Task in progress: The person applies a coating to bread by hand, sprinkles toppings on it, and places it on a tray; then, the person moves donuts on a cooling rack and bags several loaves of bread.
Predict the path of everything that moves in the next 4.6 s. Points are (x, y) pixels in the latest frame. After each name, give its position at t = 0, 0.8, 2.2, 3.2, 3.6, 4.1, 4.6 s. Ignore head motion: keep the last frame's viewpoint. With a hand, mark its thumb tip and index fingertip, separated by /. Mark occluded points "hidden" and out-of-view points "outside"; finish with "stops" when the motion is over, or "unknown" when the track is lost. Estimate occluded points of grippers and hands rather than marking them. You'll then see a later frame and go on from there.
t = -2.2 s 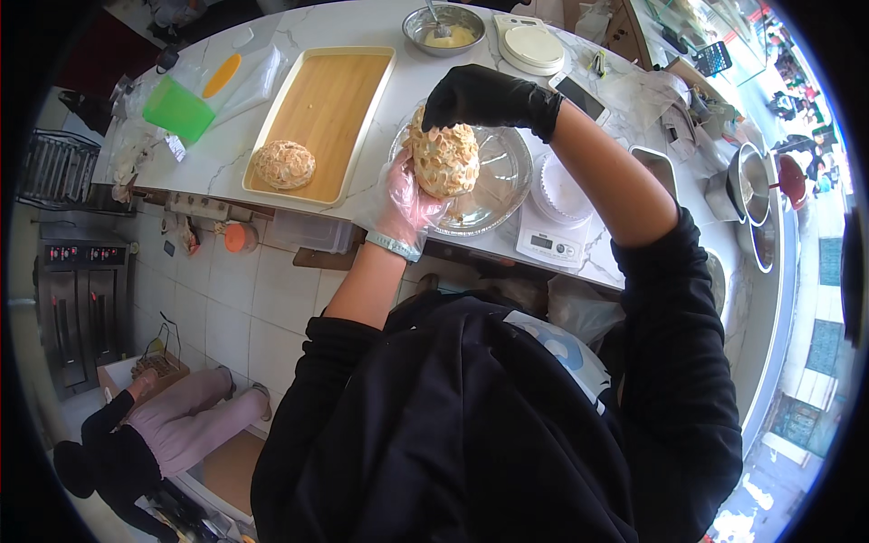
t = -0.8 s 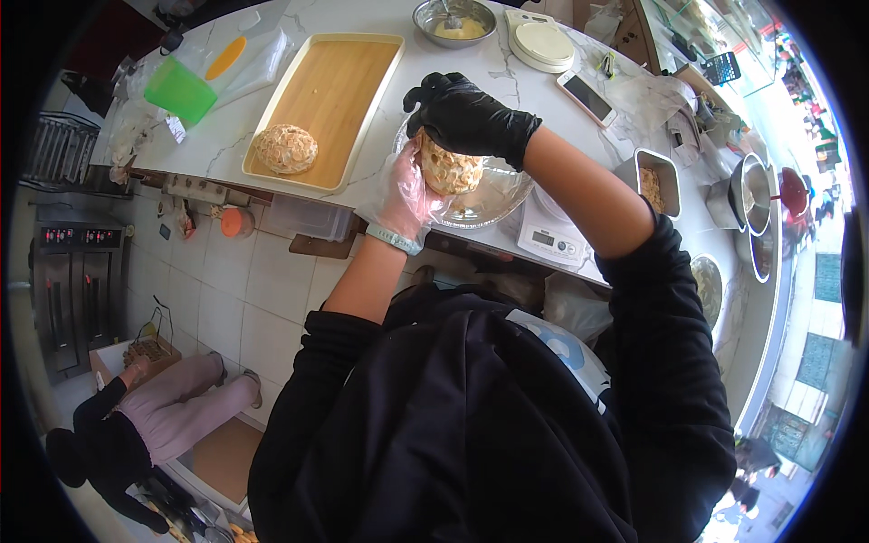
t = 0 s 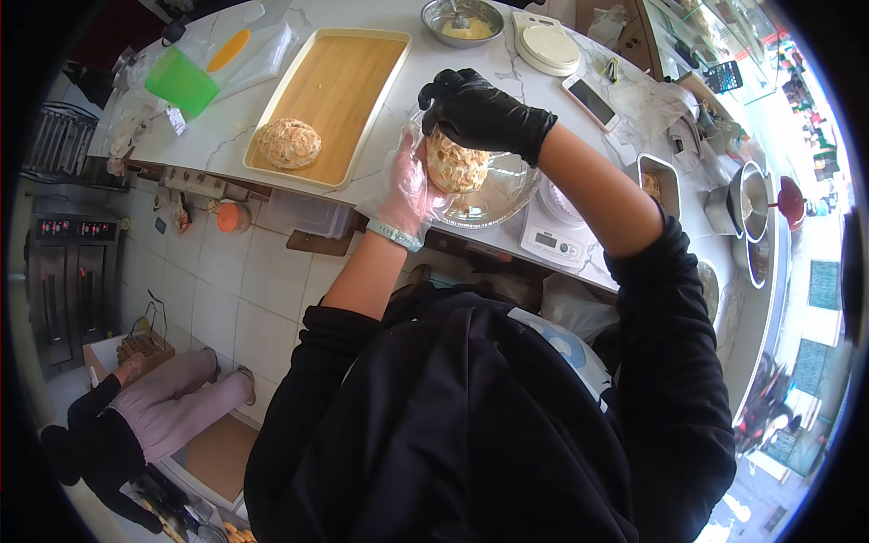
oval almond-coated bread loaf: (456, 152) hidden (445, 136) (448, 159) (451, 157) (427, 140) (400, 138)
right hand: (442, 122)/(438, 126) (454, 120)/(449, 124) (468, 112)/(469, 105) (437, 133)/(424, 127) (444, 134)/(432, 133) (506, 135)/(498, 132) (452, 217)/(433, 199)

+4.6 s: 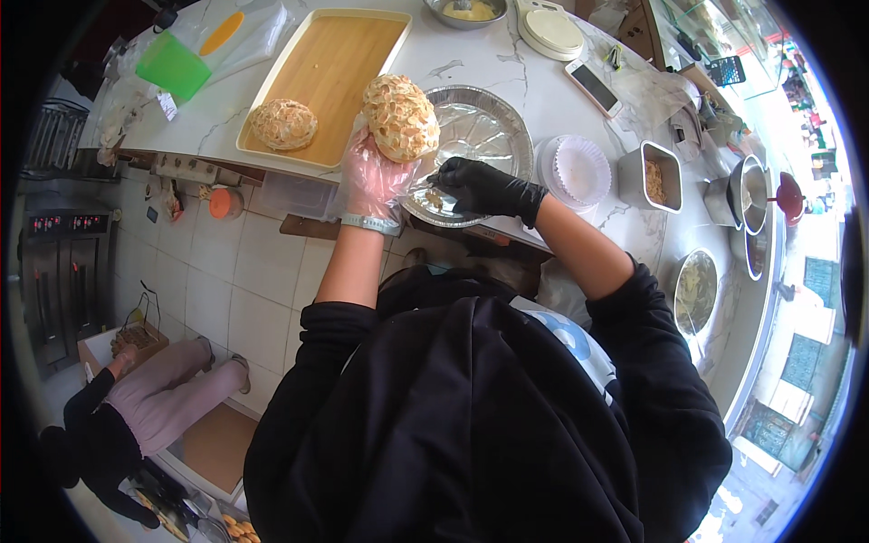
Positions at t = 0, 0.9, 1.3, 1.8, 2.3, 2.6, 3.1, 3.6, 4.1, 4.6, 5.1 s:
oval almond-coated bread loaf: (401, 118) (414, 109) (444, 106) (440, 105) (433, 104) (440, 102) (448, 106) (388, 114) (394, 115) (388, 111) (384, 111)
left hand: (368, 117)/(395, 99) (378, 110)/(407, 92) (413, 105)/(444, 84) (412, 102)/(439, 83) (406, 101)/(435, 79) (407, 100)/(437, 77) (413, 101)/(444, 81) (357, 114)/(383, 95) (359, 113)/(382, 95) (356, 111)/(379, 91) (351, 110)/(374, 89)
right hand: (452, 199)/(433, 181) (479, 160)/(474, 153) (484, 91)/(471, 82) (475, 116)/(469, 104) (503, 131)/(464, 107) (515, 131)/(472, 80) (519, 123)/(463, 82) (493, 145)/(476, 126) (457, 208)/(433, 195) (440, 212)/(407, 187) (448, 213)/(423, 197)

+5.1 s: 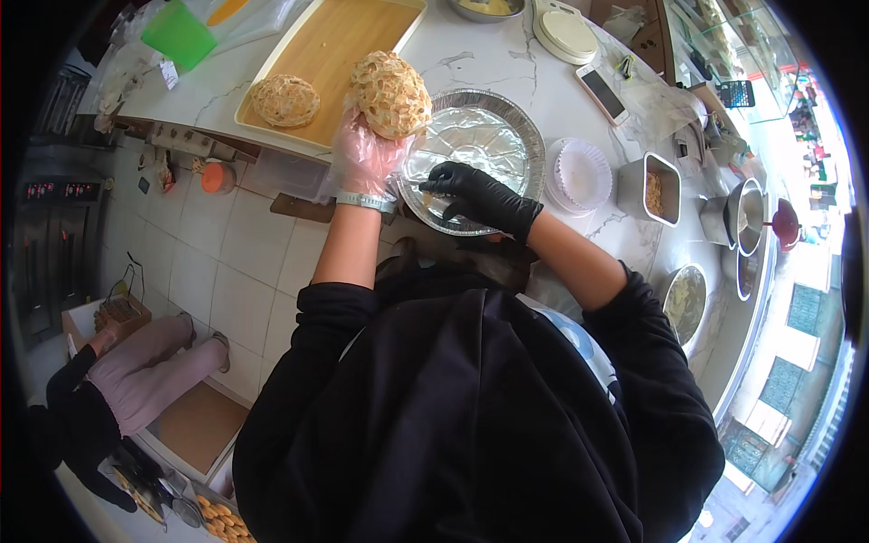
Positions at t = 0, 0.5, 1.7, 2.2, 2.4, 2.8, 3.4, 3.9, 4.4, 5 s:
oval almond-coated bread loaf: (391, 95) (387, 80) (459, 108) (458, 112) (459, 114) (408, 113) (429, 127) (439, 127) (446, 128) (447, 129)
left hand: (357, 91)/(383, 71) (353, 79)/(377, 58) (420, 98)/(453, 88) (421, 102)/(455, 91) (422, 105)/(457, 92) (377, 108)/(409, 92) (393, 120)/(426, 105) (399, 120)/(435, 102) (406, 119)/(439, 103) unknown
right hand: (445, 204)/(422, 185) (423, 187)/(410, 176) (482, 63)/(473, 57) (488, 63)/(473, 55) (527, 70)/(500, 41) (515, 117)/(508, 106) (486, 83)/(485, 83) (498, 104)/(477, 73) (498, 113)/(481, 78) (494, 106)/(476, 76)

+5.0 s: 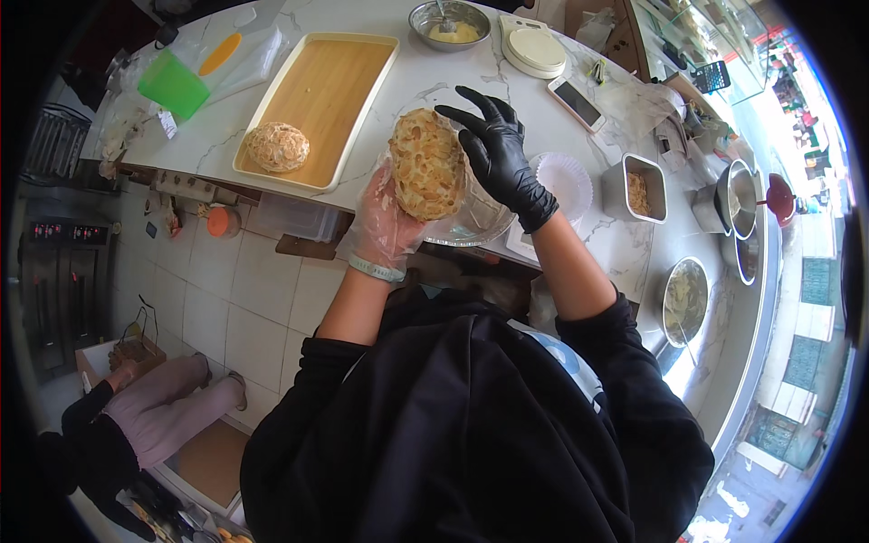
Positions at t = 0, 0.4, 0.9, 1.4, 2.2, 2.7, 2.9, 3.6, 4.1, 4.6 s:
right hand: (462, 135)/(442, 109) (465, 137)/(445, 110) (468, 137)/(447, 110) (466, 154)/(444, 115) (466, 164)/(445, 122) (453, 161)/(428, 126) (453, 141)/(434, 114) (450, 135)/(453, 124) (471, 128)/(461, 116) (472, 144)/(453, 127)

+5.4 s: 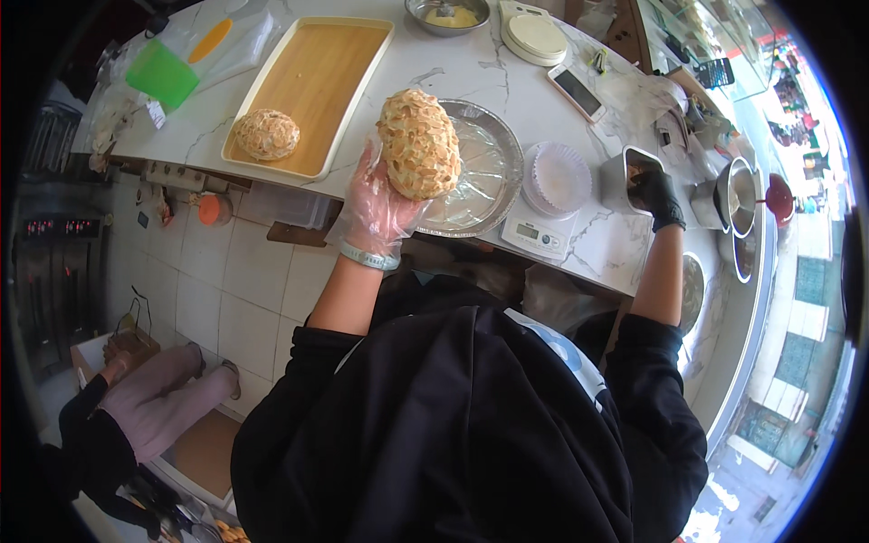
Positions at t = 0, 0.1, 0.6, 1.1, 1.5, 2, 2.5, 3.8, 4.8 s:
oval almond-coated bread loaf: (418, 144) (419, 143) (426, 147) (421, 151) (420, 151) (419, 151) (424, 154) (425, 154) (360, 118)
right hand: (634, 177)/(635, 171) (630, 176)/(629, 170) (567, 107)/(557, 96) (418, 116)/(414, 110) (417, 101)/(416, 94) (417, 108)/(415, 103) (410, 123)/(408, 114) (447, 108)/(420, 83) (416, 68)/(363, 107)

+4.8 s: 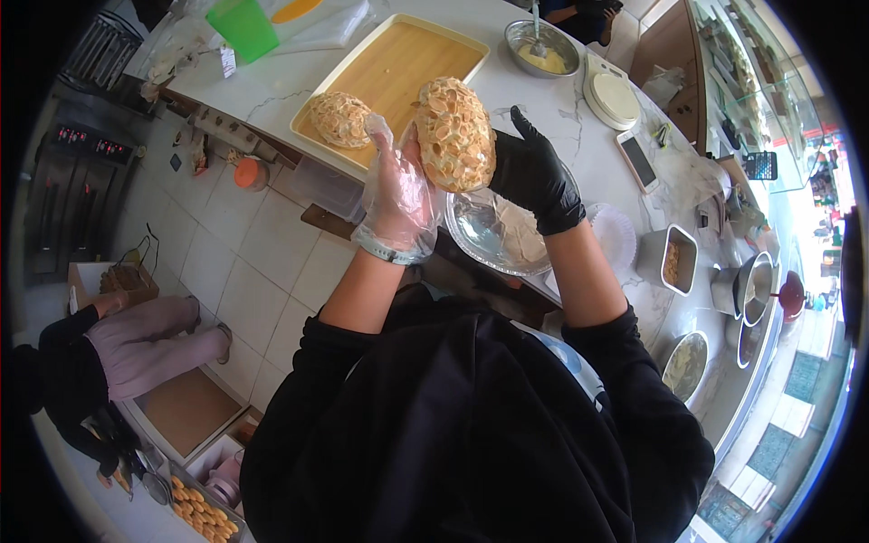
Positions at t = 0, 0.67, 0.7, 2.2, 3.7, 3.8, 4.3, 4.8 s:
oval almond-coated bread loaf: (454, 133) (364, 57) (362, 58) (277, 101) (277, 101) (277, 101) (277, 101) hidden
left hand: (369, 120)/(439, 108) (269, 183)/(322, 152) (271, 188)/(321, 157) (386, 225)/(444, 218) (349, 393)/(397, 400) (372, 411)/(413, 421) (370, 473)/(376, 485) (350, 495)/(348, 482)
right hand: (517, 103)/(456, 122) (434, 34)/(399, 63) (429, 34)/(396, 65) (491, 241)/(493, 218) (426, 478)/(422, 474) (395, 480)/(401, 475) (295, 468)/(293, 456) (344, 522)/(347, 521)

